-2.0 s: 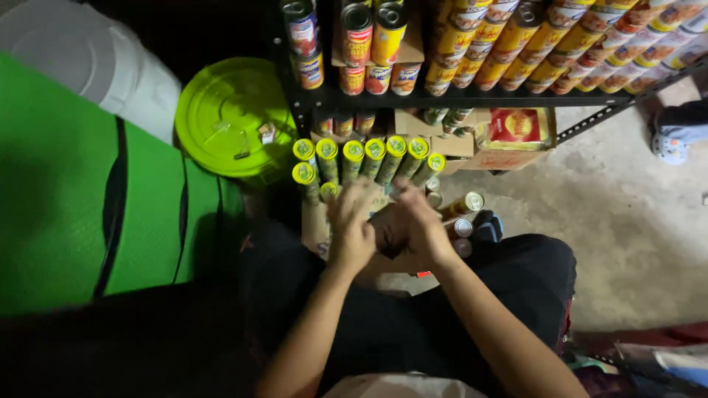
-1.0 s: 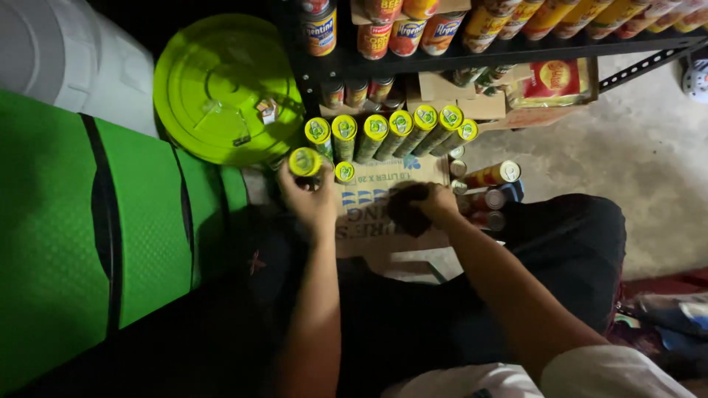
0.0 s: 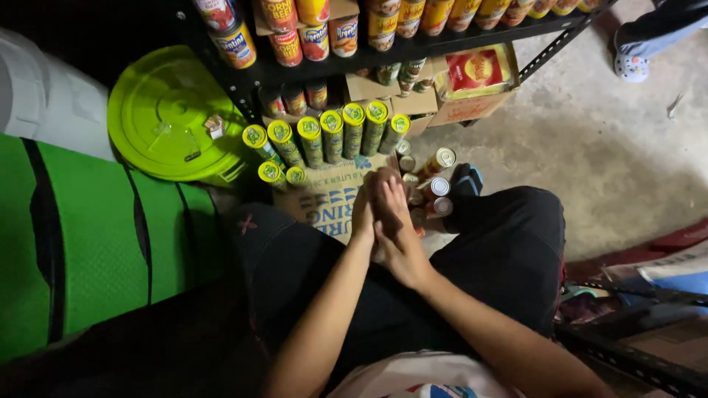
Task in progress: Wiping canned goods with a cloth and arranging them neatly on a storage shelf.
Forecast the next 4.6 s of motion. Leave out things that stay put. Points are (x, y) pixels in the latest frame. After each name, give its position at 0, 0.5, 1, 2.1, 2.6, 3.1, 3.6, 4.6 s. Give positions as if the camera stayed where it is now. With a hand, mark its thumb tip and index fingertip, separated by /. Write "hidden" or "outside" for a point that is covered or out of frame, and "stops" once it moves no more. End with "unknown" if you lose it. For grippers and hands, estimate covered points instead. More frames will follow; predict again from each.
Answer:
brown cloth: (383, 186) (373, 188) (372, 184) (375, 164) (379, 161) (407, 166) (413, 172) (426, 173)
green sardine can with yellow lid: hidden hidden (364, 167) (363, 188) (363, 189) (387, 192) (396, 210) hidden
left hand: (377, 186)/(374, 174) (384, 196)/(383, 178) (378, 182)/(393, 187) (353, 164)/(372, 169) (349, 178)/(362, 172) (374, 176)/(383, 176) (391, 184)/(392, 183) (393, 182)/(410, 184)
right hand: (378, 217)/(382, 179) (367, 225)/(366, 183) (370, 233)/(361, 186) (377, 197)/(375, 158) (385, 195)/(381, 154) (405, 181)/(397, 171) (405, 194)/(412, 161) (419, 189)/(427, 157)

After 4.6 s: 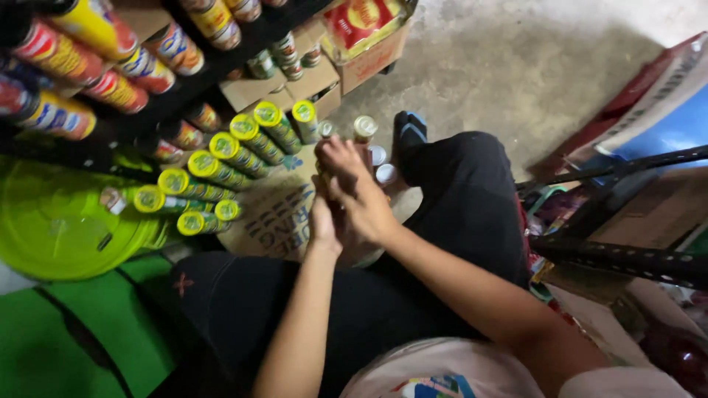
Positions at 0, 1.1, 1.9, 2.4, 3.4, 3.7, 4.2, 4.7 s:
brown cloth: (330, 164) (299, 191) (339, 192) (332, 180) (321, 187) (333, 203) (342, 176) (312, 192)
green sardine can with yellow lid: hidden (291, 171) (278, 183) (299, 183) (291, 185) (288, 179) (302, 176) (299, 178)
left hand: (311, 177)/(334, 169) (275, 171)/(292, 164) (262, 173)/(275, 167) (293, 173)/(302, 169) (288, 178)/(290, 171) (289, 177)/(286, 171) (317, 182)/(299, 154) (313, 191)/(297, 159)
right hand: (329, 183)/(323, 146) (308, 224)/(296, 185) (338, 173)/(343, 174) (323, 189)/(321, 171) (316, 190)/(314, 175) (319, 197)/(324, 192) (322, 175)/(341, 157) (321, 205)/(317, 193)

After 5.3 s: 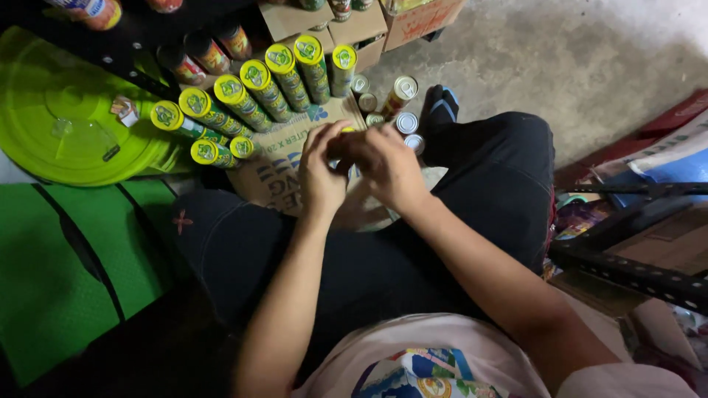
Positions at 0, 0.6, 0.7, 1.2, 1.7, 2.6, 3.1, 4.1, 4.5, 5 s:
brown cloth: (352, 149) (366, 137) (363, 136) (356, 151) (366, 153) (333, 164) stops
green sardine can with yellow lid: (344, 137) (345, 142) (340, 135) (341, 137) (317, 127) (302, 127) (333, 138) outside outside outside
left hand: (357, 156)/(350, 123) (357, 149)/(350, 117) (351, 147)/(345, 111) (350, 153)/(345, 117) (341, 133)/(310, 109) (275, 126)/(309, 114) (303, 107)/(308, 111) outside outside outside
right hand: (358, 168)/(354, 147) (364, 154)/(364, 129) (362, 154)/(365, 130) (355, 165)/(352, 140) (358, 143)/(371, 135) (363, 142)/(365, 132) (343, 147)/(344, 132) outside outside outside

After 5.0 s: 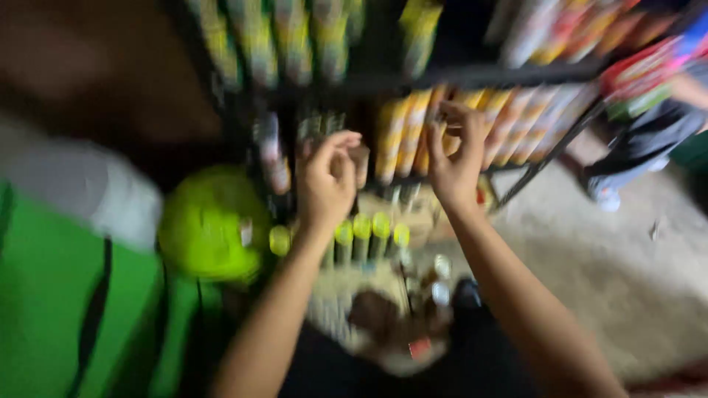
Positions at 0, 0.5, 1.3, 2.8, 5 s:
brown cloth: (374, 313) (374, 313) (374, 313) (382, 253) (363, 283)
green sardine can with yellow lid: (304, 274) (304, 274) (315, 271) (361, 263) hidden
left hand: (340, 151)/(358, 140) (283, 271)/(260, 256) (287, 275)/(288, 260) (360, 249)/(359, 255) (369, 313)/(367, 292)
right hand: (429, 124)/(440, 104) (317, 296)/(314, 279) (320, 280)/(329, 278) (372, 254)/(376, 239) (355, 314)/(354, 277)

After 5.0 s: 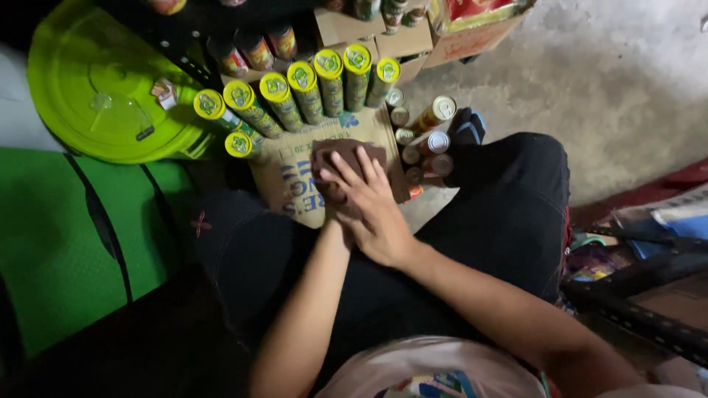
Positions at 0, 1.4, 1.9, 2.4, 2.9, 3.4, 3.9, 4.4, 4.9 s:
brown cloth: (345, 166) (339, 150) (348, 149) (342, 164) (400, 153) (361, 163) (366, 164) (374, 165) (373, 167)
left hand: (356, 179)/(353, 157) (332, 145)/(346, 141) (363, 145)/(396, 148) (320, 154)/(334, 139) (318, 132)/(343, 136) (328, 141)/(348, 146) (324, 140)/(349, 141) (325, 143)/(337, 140) (325, 142)/(338, 140)
right hand: (337, 207)/(331, 164) (348, 190)/(338, 148) (361, 187)/(339, 151) (365, 204)/(341, 159) (400, 141)/(412, 133) (369, 174)/(363, 177) (367, 185)/(369, 180) (370, 183)/(369, 180) (365, 175)/(364, 176)

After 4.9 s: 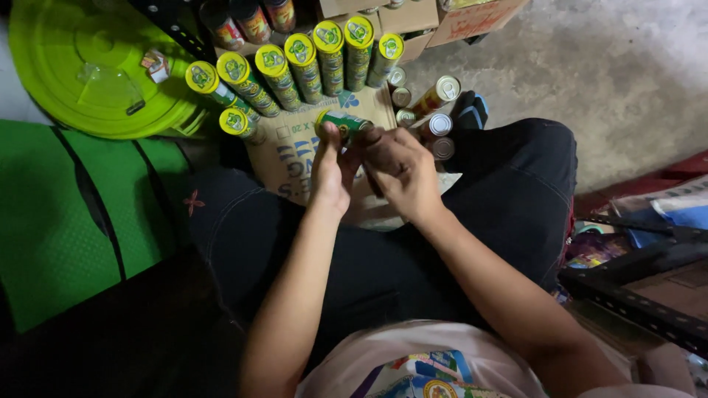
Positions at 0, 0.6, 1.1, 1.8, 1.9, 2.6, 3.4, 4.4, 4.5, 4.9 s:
brown cloth: (379, 150) (396, 143) (412, 137) (416, 134) (417, 134) (405, 133) stops
green sardine can with yellow lid: (343, 128) (348, 123) (350, 124) (351, 122) (351, 122) (361, 126) stops
left hand: (328, 124)/(341, 123) (320, 112)/(352, 111) (318, 112)/(353, 111) (319, 109)/(355, 106) (319, 109)/(353, 106) (333, 111)/(359, 111) (352, 116)/(366, 126) (356, 118)/(367, 129) stops
right hand: (370, 159)/(370, 160) (404, 123)/(397, 123) (423, 112)/(412, 113) (428, 108)/(417, 111) (427, 108)/(417, 111) (373, 130)/(395, 110) (368, 138)/(398, 113) stops

